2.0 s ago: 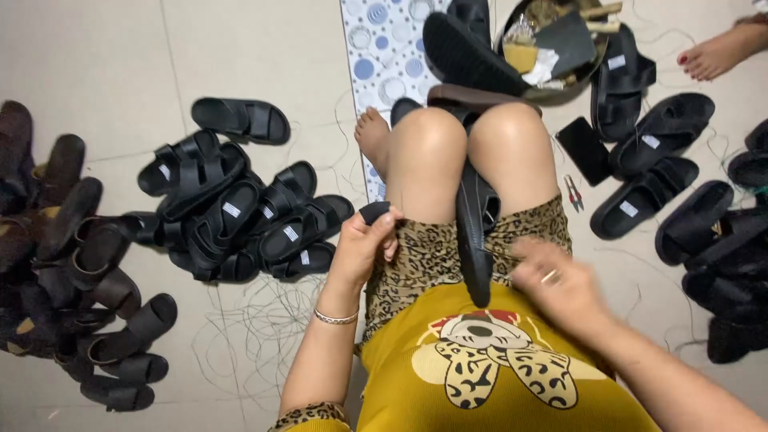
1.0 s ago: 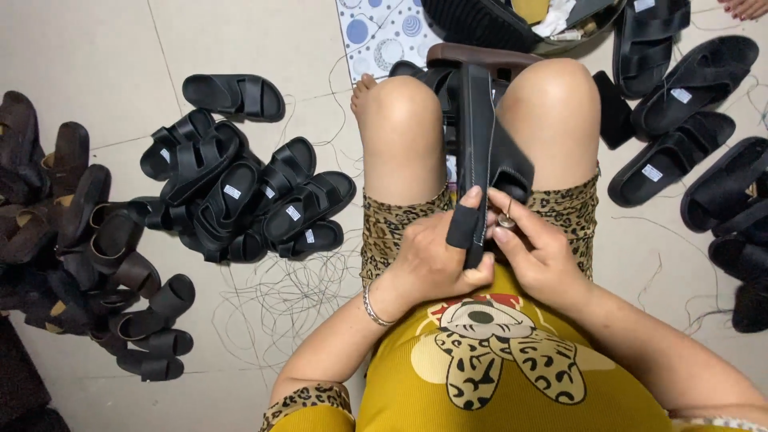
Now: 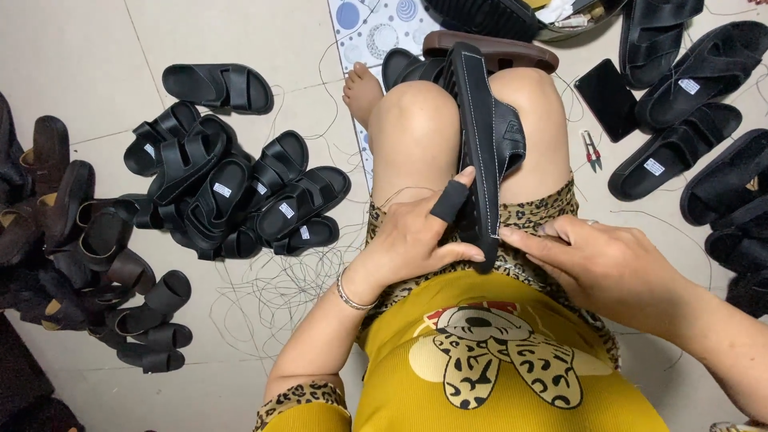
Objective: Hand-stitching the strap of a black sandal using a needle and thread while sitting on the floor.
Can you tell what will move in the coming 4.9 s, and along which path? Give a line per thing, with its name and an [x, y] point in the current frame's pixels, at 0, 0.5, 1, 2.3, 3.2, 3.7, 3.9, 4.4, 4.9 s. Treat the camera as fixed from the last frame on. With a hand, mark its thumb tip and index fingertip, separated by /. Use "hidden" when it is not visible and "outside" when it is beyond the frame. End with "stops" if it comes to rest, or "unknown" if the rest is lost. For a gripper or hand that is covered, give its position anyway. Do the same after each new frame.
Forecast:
stitching awl needle: [528, 244] [538, 238] [503, 229] [522, 221] hidden hidden hidden hidden hidden
left hand: [483, 259]/[469, 170] [493, 255]/[474, 170] [494, 252]/[472, 166] [432, 217]/[419, 228] [372, 222]/[368, 239] [267, 173]/[267, 161] [251, 168]/[251, 155] [483, 255]/[468, 172] [487, 255]/[469, 169]
right hand: [546, 261]/[511, 235] [565, 264]/[518, 235] [530, 234]/[519, 236] [529, 235]/[535, 199] unknown

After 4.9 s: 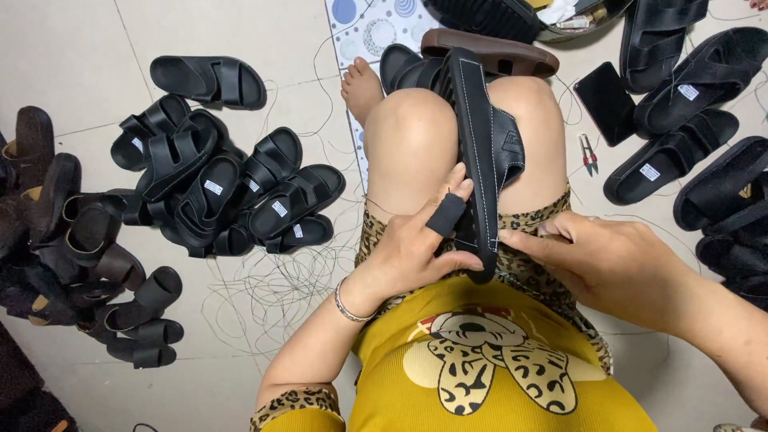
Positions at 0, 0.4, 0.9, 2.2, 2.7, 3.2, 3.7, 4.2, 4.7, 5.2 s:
stitching awl needle: hidden hidden hidden [505, 242] [569, 250] hidden hidden hidden [644, 176] [577, 203]
sewing thread: hidden hidden hidden [469, 238] [514, 246] [432, 226] [521, 248] [422, 196] [399, 201] [556, 188]
left hand: [483, 267]/[468, 181] [487, 266]/[468, 183] [491, 258]/[468, 182] [467, 252]/[471, 235] [414, 238]/[433, 214] [512, 329]/[493, 325] [433, 294]/[435, 299] [318, 113]/[344, 101] [311, 132]/[299, 136] [488, 268]/[472, 183]
right hand: [553, 259]/[511, 235] [557, 257]/[514, 235] [560, 258]/[512, 237] [510, 252]/[508, 229] [549, 259]/[543, 257] [507, 279]/[488, 262] [525, 237]/[515, 217] [540, 295]/[508, 291] [616, 183]/[621, 138] [559, 265]/[506, 237]

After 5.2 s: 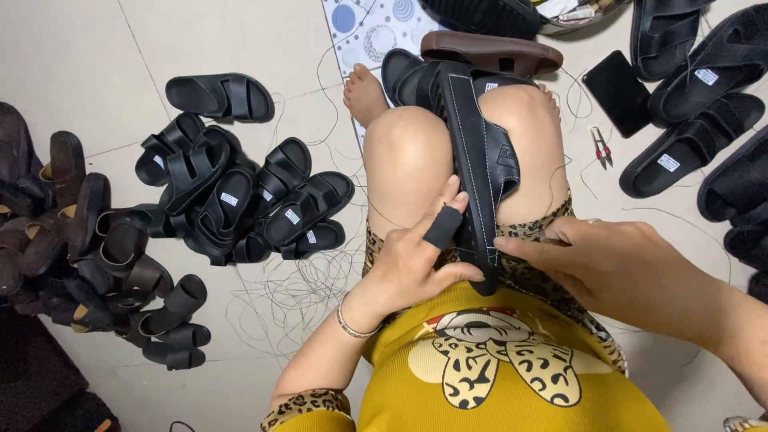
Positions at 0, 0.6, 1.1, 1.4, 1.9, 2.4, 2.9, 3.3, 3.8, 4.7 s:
stitching awl needle: [571, 208] [499, 239] [533, 258] [555, 270] hidden hidden hidden hidden hidden [494, 234]
sewing thread: [552, 192] [462, 241] [531, 241] [429, 238] [472, 236] [405, 227] [400, 213] [398, 219] [504, 201] [471, 237]
left hand: [483, 276]/[461, 194] [460, 259]/[445, 219] [426, 242]/[423, 216] [376, 223]/[352, 190] [439, 248]/[438, 231] [332, 215]/[345, 227] [283, 141]/[308, 159] [296, 174]/[290, 174] [476, 262]/[457, 190] [465, 248]/[466, 237]
right hand: [559, 270]/[503, 244] [504, 248]/[497, 221] [651, 261]/[613, 216] [525, 283]/[527, 295] [517, 235]/[544, 236] outside [535, 243]/[512, 272] [605, 176]/[600, 128] [551, 252]/[497, 231] [523, 247]/[505, 223]

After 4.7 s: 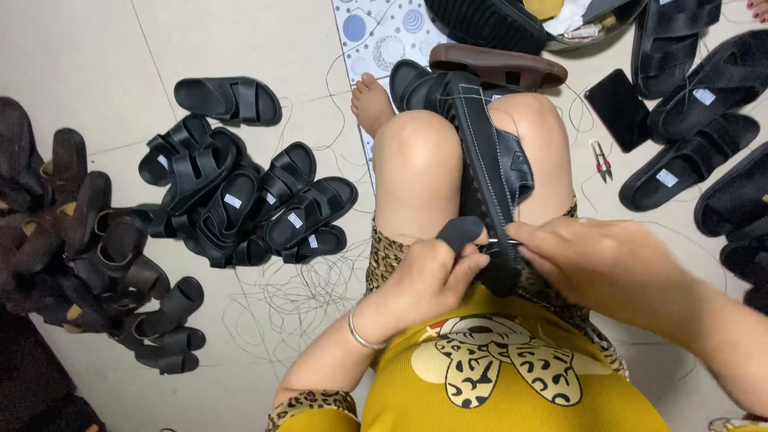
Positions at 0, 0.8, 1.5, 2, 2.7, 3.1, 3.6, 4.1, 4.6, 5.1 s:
black sandal with white stitching: [490, 182] [490, 182] [490, 182] [490, 182] [490, 182] [490, 182] [475, 190] [477, 195] [478, 191] [475, 183]
stitching awl needle: [504, 241] hidden hidden hidden hidden hidden [514, 256] [521, 262] [528, 268] [485, 261]
sewing thread: [482, 244] [502, 252] [446, 241] [528, 238] [416, 200] [512, 214] [549, 238] stops
left hand: [477, 253]/[477, 243] [501, 294]/[488, 301] outside [466, 288]/[432, 310] [324, 134]/[341, 140] [461, 232]/[396, 177] [478, 283]/[474, 245] [473, 297]/[459, 210] [478, 293]/[464, 210] [478, 287]/[458, 210]
right hand: [532, 255]/[515, 231] [543, 246]/[522, 257] [511, 268]/[491, 266] unknown

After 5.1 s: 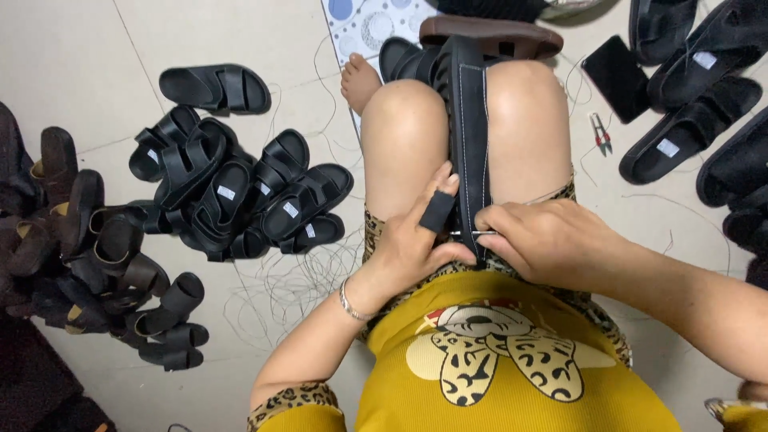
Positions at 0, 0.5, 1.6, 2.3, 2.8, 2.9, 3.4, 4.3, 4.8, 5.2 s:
stitching awl needle: [482, 233] [500, 237] hidden hidden hidden hidden hidden [527, 232] [493, 228] [506, 229]
sewing thread: [546, 197] [461, 235] [508, 241] [470, 253] [497, 241] [495, 236] [406, 208] [436, 224] [451, 232] [470, 231]
left hand: [476, 260]/[451, 180] [459, 252]/[437, 237] [505, 289]/[481, 299] [481, 300]/[469, 322] [419, 299]/[421, 315] [403, 265]/[429, 267] [308, 130]/[331, 133] [472, 258]/[453, 177] [446, 242]/[434, 213] [448, 233]/[450, 221]
right hand: [488, 242]/[493, 230] [496, 240]/[498, 219] [547, 238]/[539, 239] [495, 250]/[469, 247] [693, 119]/[700, 95] [600, 188]/[594, 157] [528, 207]/[527, 252] [541, 257]/[495, 230] [496, 234]/[484, 206] [547, 239]/[511, 223]

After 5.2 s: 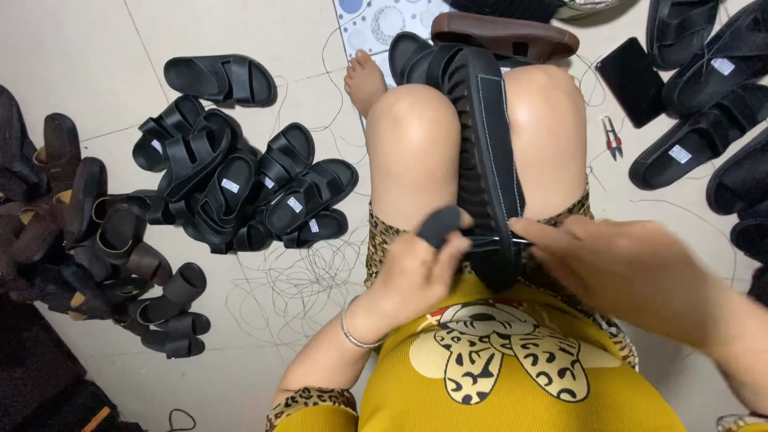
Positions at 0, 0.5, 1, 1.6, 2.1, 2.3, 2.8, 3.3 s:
black sandal with white stitching: [491, 168] [491, 168] [491, 168] [491, 168] [491, 168] [491, 168] [481, 161] [473, 154]
stitching awl needle: [516, 239] [567, 223] [556, 243] [546, 261] [622, 188] [660, 151] [527, 225] hidden
sewing thread: [480, 240] [509, 233] [425, 225] [466, 236] [413, 204] [416, 214] [549, 173] [549, 173]
left hand: [457, 242]/[460, 230] [456, 272]/[443, 272] [428, 271]/[436, 284] [382, 182]/[393, 220] [322, 124]/[343, 135] [302, 147]/[303, 147] [477, 257]/[464, 185] [475, 242]/[456, 180]
right hand: [558, 251]/[522, 232] [534, 239]/[540, 257] [489, 244]/[477, 247] [526, 271]/[511, 237] [536, 192]/[542, 238] [623, 159]/[633, 107] [542, 253]/[496, 225] [507, 227]/[500, 216]

